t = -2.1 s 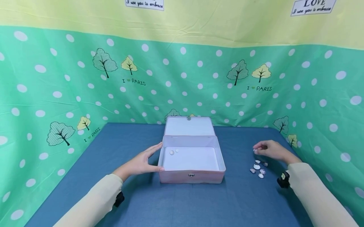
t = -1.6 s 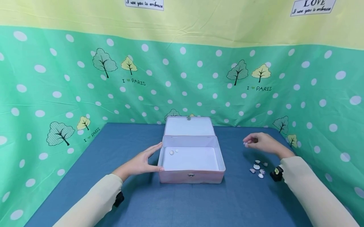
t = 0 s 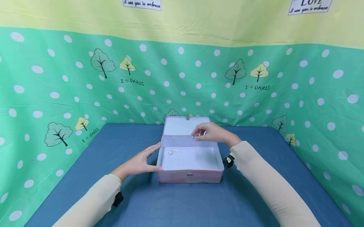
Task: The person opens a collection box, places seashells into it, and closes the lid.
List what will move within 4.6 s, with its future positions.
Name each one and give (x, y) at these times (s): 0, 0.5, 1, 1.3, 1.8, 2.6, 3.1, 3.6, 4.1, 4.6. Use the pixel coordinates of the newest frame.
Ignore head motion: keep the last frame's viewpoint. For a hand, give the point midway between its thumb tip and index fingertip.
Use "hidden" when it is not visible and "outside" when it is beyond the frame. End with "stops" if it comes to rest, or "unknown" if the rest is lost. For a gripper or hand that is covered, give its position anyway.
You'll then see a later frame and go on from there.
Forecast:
small purple-grey seashell: (193, 137) (186, 141) (184, 142) (183, 141) (174, 153) stops
right hand: (190, 139) (183, 144) (180, 143) (179, 143) (181, 140) (205, 142) (225, 148) (244, 159) (251, 167) (252, 168)

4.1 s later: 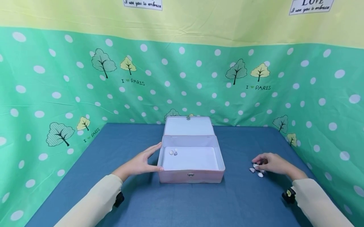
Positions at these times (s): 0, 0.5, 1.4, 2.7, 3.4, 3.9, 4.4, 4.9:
large white seashell: (256, 166) (255, 165) (251, 154) (205, 139) (189, 141) (185, 145) (175, 162) (175, 162)
right hand: (253, 167) (253, 168) (247, 156) (201, 141) (186, 143) (182, 146) stops

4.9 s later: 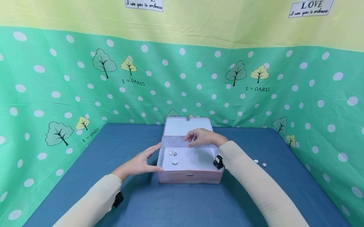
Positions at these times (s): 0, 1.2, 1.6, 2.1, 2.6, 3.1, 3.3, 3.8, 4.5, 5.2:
small white seashell with dark rim: (256, 161) (256, 161) (256, 161) (256, 161) (255, 161) (255, 161) (255, 160) (251, 156) (234, 144) (211, 138)
right hand: (184, 145) (216, 150) (231, 154) (248, 160) (254, 164) (253, 163) (253, 163) (249, 158) (231, 146) (208, 140)

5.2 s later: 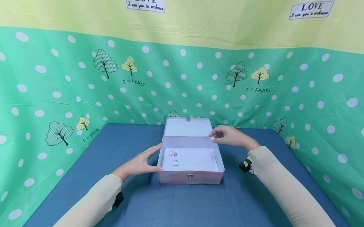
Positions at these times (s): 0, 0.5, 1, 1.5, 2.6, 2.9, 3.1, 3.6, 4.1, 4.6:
small white seashell with dark rim: (212, 138) (197, 137) (189, 140) (179, 153) stops
right hand: (208, 140) (193, 140) (185, 143) (183, 145) (202, 145) (214, 146) (222, 148) (239, 155) (246, 168) (248, 174)

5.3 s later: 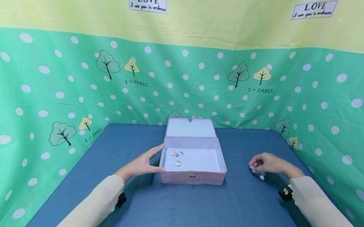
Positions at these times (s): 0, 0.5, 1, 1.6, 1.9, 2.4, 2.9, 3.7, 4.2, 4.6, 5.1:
purple patterned seashell: (251, 167) (247, 155) (234, 148) (213, 143) (205, 143) (194, 146) (191, 147) (184, 158) stops
right hand: (249, 170) (244, 159) (231, 151) (210, 146) (201, 146) (190, 150) (188, 150) (193, 149) (207, 151) (223, 153) (242, 159)

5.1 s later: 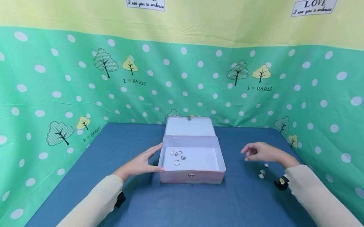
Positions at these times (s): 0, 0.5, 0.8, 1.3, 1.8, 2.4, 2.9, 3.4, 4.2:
white oval seashell: (261, 176) (261, 176) (261, 176) (261, 176) (262, 176) (256, 169) (246, 156) (230, 147) (206, 143)
right hand: (242, 158) (252, 170) (256, 177) (259, 180) (259, 178) (254, 169) (244, 156) (228, 148) (203, 144)

